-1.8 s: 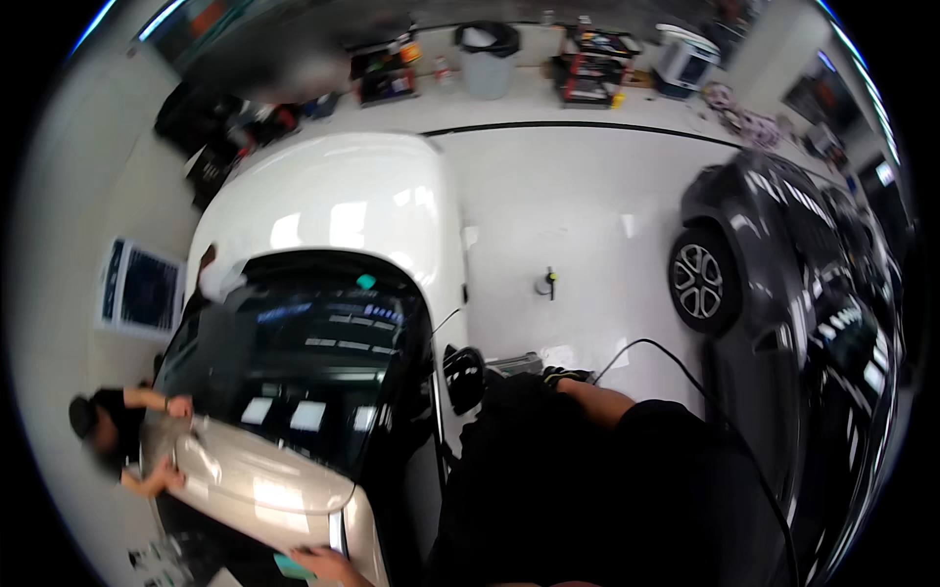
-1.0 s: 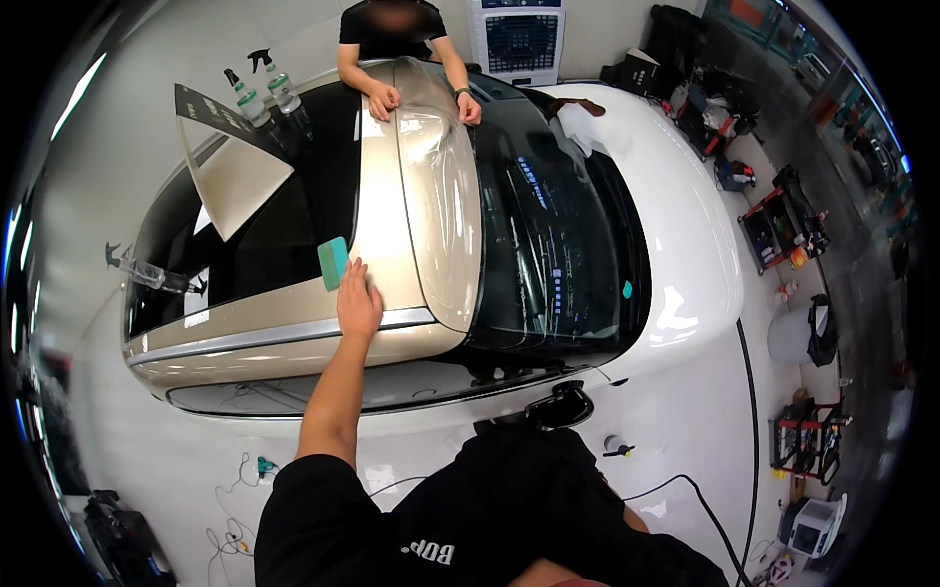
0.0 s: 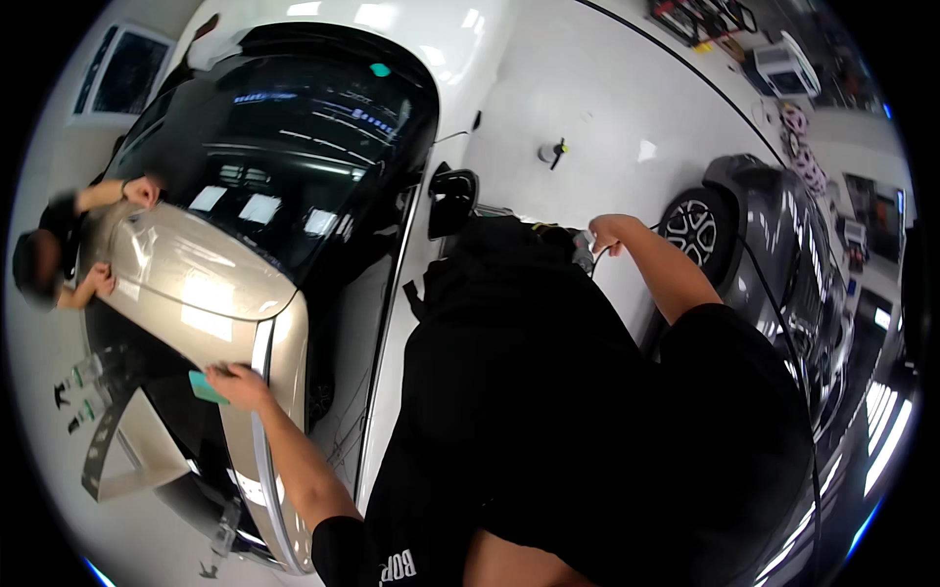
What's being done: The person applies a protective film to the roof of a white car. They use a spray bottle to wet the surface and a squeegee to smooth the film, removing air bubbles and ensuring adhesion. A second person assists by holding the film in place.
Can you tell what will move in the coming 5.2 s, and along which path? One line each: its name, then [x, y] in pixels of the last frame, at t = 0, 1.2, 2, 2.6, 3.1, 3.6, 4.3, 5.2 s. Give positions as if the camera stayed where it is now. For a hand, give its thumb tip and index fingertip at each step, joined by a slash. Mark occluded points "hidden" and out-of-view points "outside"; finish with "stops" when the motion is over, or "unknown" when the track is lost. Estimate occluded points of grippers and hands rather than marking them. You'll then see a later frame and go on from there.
gray spray nozzle with black hose: hidden [653, 99] [497, 126] [486, 140] [482, 148] [474, 158] [479, 159] [356, 211]
clear protective film sheet: [198, 261] [198, 261] [186, 255] [189, 256] [193, 260] [223, 269] [182, 251] [198, 245]
left hand: [229, 352]/[210, 352] [238, 353]/[220, 347] [268, 283]/[260, 291] [277, 282]/[283, 294] [276, 279]/[290, 283] [288, 291]/[301, 300] [224, 281]/[231, 290] [173, 270]/[165, 265]
right hand: [601, 251]/[607, 248] [655, 116]/[653, 105] [493, 150]/[485, 132] [487, 169]/[480, 153] [481, 173]/[476, 159] [478, 186]/[475, 172] [489, 186]/[484, 173] [370, 241]/[373, 234]

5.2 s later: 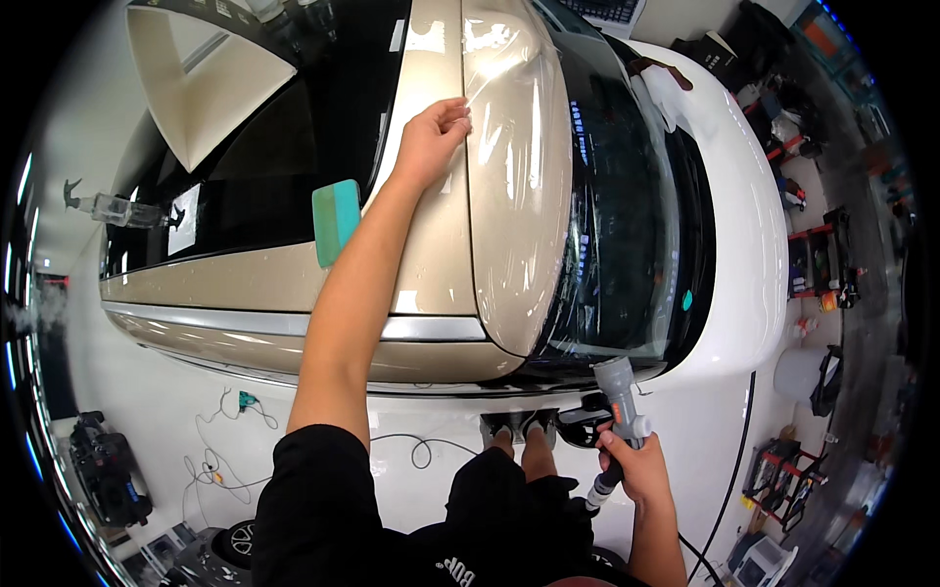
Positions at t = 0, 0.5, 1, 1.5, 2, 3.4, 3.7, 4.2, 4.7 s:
gray spray nozzle with black hose: [624, 411] [514, 305] [474, 250] [470, 244] [475, 243] [468, 246] [465, 246] [467, 246] [550, 439]
clear protective film sheet: [517, 169] [515, 146] [513, 151] [514, 147] [512, 146] [520, 147] [514, 134] [511, 127] [521, 155]
left hand: [473, 127]/[470, 107] [476, 117]/[486, 106] [445, 81]/[492, 101] [460, 89]/[497, 105] [471, 90]/[507, 109] [509, 144]/[500, 127] [508, 143]/[498, 126] [503, 144]/[495, 139] [492, 155]/[491, 150]
right hand: [602, 440]/[602, 433] [491, 340]/[498, 351] [447, 264]/[450, 280] [440, 251]/[449, 279] [443, 246]/[451, 276] [432, 256]/[449, 285] [430, 259]/[449, 286] [434, 260]/[454, 284] [529, 466]/[550, 447]

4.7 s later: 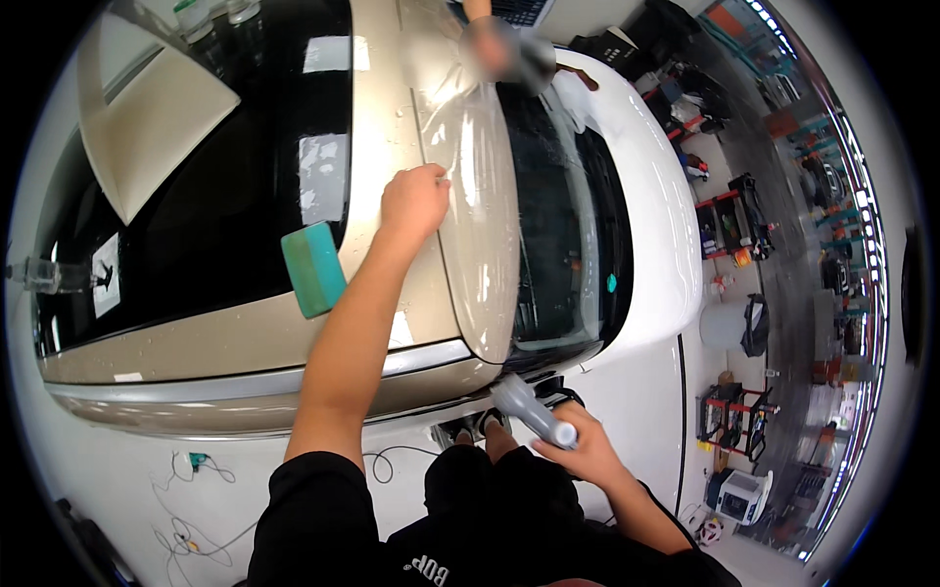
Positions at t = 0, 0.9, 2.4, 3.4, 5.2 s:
clear protective film sheet: [473, 179] [461, 160] stops
left hand: [446, 181]/[442, 176] [391, 266]/[387, 239] [322, 296]/[315, 279] stops
right hand: [533, 446]/[543, 427] [551, 529]/[556, 523] [558, 471]/[561, 472] [567, 467]/[571, 469] [576, 464]/[582, 468]

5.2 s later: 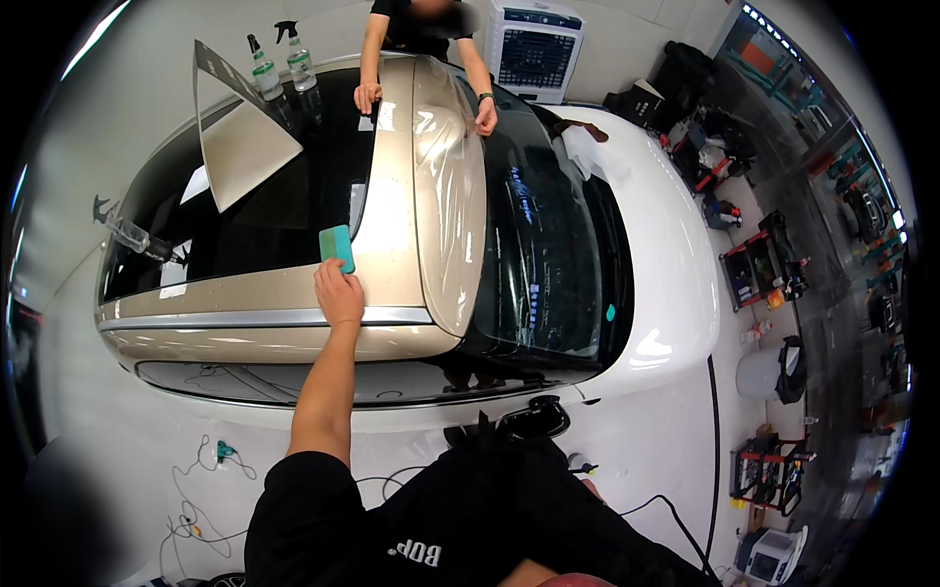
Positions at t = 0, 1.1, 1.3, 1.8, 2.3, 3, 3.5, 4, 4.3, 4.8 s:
teal and green felt squeegee: [336, 249] [337, 249] [337, 249] [338, 248] [332, 248] [317, 210] [341, 156] [357, 126] stops
dark green squeegee card: hidden hidden hidden hidden [588, 465] [373, 294] [367, 202] [368, 201] [367, 203] [448, 173]
right hand: [566, 485]/[573, 492] [568, 483]/[576, 489] [568, 485]/[576, 490] [567, 489]/[575, 494] [600, 461]/[602, 464] [368, 283]/[374, 268] [366, 198]/[373, 185] [365, 204]/[373, 190] [365, 207]/[373, 190] [443, 166]/[440, 173]

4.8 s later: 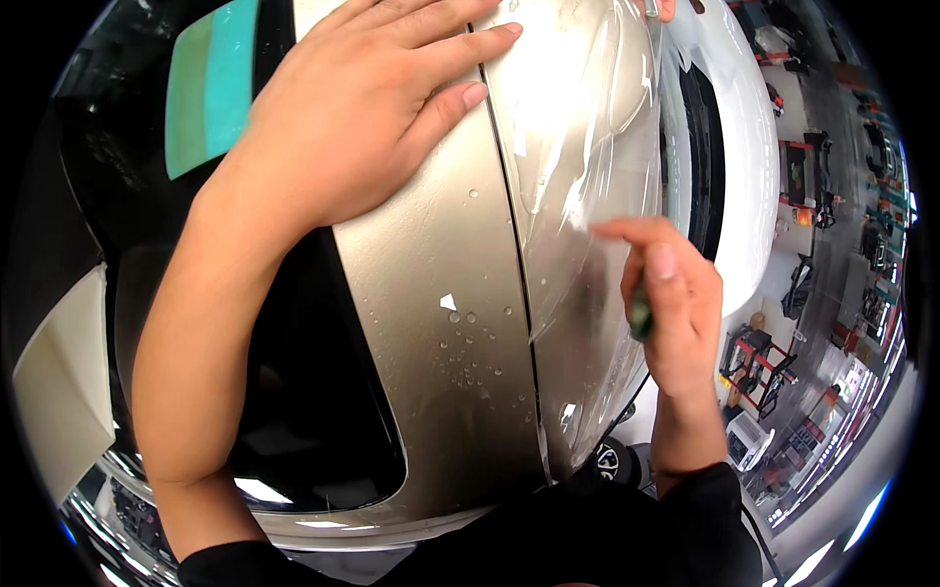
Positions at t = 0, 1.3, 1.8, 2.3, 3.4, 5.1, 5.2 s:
dark green squeegee card: [642, 305] [703, 186] outside outside [542, 40] [544, 354] [552, 351]
left hand: [483, 89]/[498, 28] [456, 91]/[483, 52] [457, 87]/[482, 58] [473, 113]/[512, 69] [428, 107]/[468, 94] [429, 109]/[483, 86] [429, 108]/[484, 84]
right hand: [620, 256]/[585, 239] [745, 141]/[701, 124] outside outside [582, 61]/[563, 27] [527, 318]/[549, 296] [534, 315]/[554, 295]

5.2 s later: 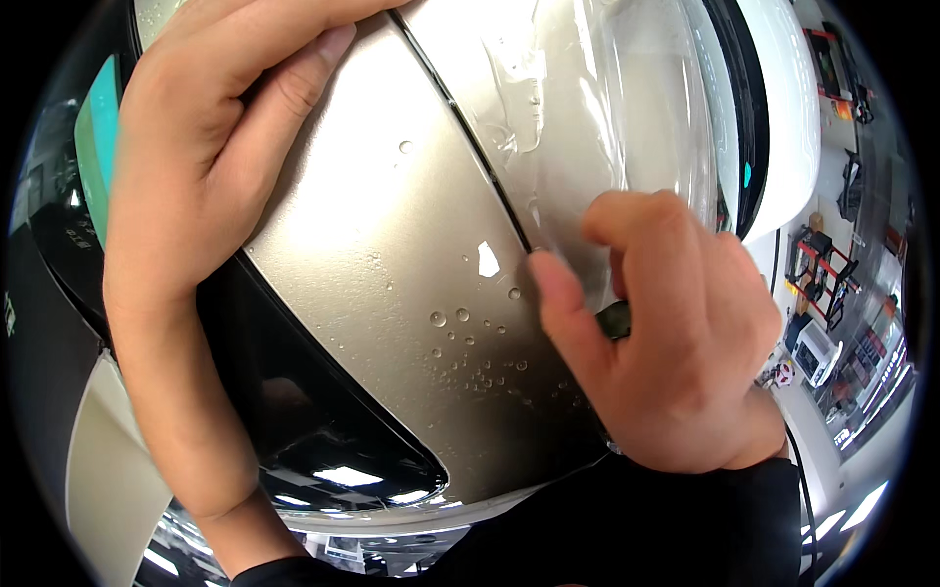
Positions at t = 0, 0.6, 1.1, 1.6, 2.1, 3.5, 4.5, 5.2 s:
dark green squeegee card: [614, 318] [607, 334] [622, 319] [637, 303] [693, 367] [410, 15] hidden [341, 44]
clear protective film sheet: [602, 125] [588, 107] [615, 121] [626, 114] [596, 102] [602, 150] [608, 96] [610, 85]
left hand: [342, 23]/outside [350, 47]/outside [463, 166]/[554, 69] [475, 154]/[551, 87] [457, 166]/[506, 115] [430, 155]/[450, 130] [462, 169]/[451, 159] [425, 200]/[437, 182]
right hand: [585, 265]/[606, 238] [588, 282]/[591, 285] [573, 268]/[591, 274] [592, 267]/[616, 272] [730, 236]/[689, 273] [449, 40]/outside unknown

